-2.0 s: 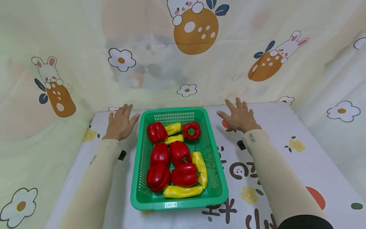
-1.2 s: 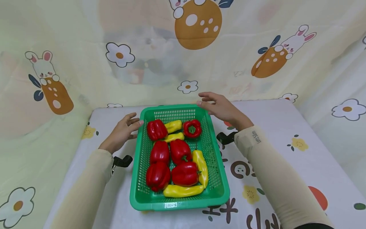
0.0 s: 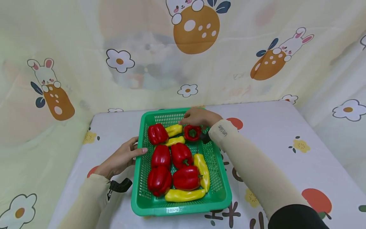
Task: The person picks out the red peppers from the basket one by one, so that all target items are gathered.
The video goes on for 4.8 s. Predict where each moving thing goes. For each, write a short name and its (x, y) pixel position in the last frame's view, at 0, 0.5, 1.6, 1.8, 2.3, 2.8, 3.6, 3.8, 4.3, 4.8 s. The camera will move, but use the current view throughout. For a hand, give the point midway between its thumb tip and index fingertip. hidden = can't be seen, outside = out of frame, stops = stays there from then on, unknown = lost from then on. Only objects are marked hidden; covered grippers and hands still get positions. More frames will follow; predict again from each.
red bell pepper: (192, 133) (192, 133) (191, 134) (192, 134) (192, 135) (195, 128) (200, 117) (202, 115) (209, 111) (220, 110)
right hand: (187, 121) (189, 128) (192, 132) (193, 131) (191, 134) (195, 128) (200, 113) (203, 111) (213, 104) (225, 103)

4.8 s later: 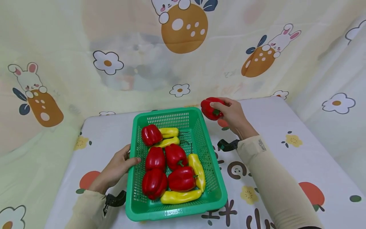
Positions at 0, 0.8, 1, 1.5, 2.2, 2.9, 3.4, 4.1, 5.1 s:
red bell pepper: (212, 109) (219, 115) (221, 117) (224, 120) (224, 122) (222, 122) (222, 122) (223, 123) (225, 124)
right hand: (217, 101) (225, 107) (226, 109) (229, 113) (229, 115) (227, 116) (227, 116) (229, 117) (232, 117)

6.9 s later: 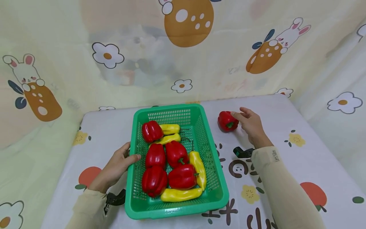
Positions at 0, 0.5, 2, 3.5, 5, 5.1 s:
right hand: (241, 109) (231, 97) (168, 117) (158, 124) (157, 128) (157, 128)

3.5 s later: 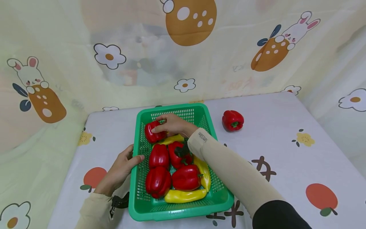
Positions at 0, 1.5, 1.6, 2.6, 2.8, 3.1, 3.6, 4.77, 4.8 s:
red bell pepper: (155, 132) (154, 134) (154, 134) (160, 130) (162, 129) (167, 128) (175, 125) (195, 118) (195, 118)
right hand: (161, 125) (160, 129) (160, 128) (166, 123) (168, 123) (173, 121) (181, 118) (201, 111) (202, 111)

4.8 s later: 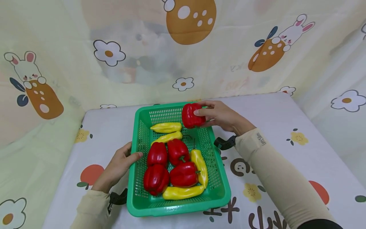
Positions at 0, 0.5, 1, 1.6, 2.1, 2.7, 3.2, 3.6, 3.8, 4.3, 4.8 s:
red bell pepper: (193, 116) (199, 112) (208, 108) (219, 104) (228, 102) (236, 102) (241, 102) (244, 102) (246, 103) (248, 104) (249, 108)
right hand: (200, 110) (205, 107) (215, 103) (226, 99) (234, 96) (241, 95) (246, 95) (249, 96) (250, 96) (253, 97) (255, 101)

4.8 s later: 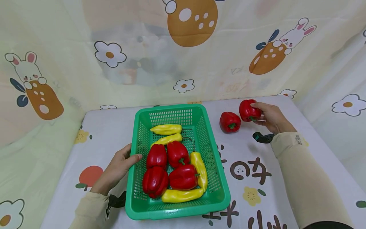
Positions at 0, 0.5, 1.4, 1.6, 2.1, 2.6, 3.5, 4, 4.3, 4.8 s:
right hand: (256, 104) (256, 107) (256, 110) (256, 110) (256, 111) (257, 110) stops

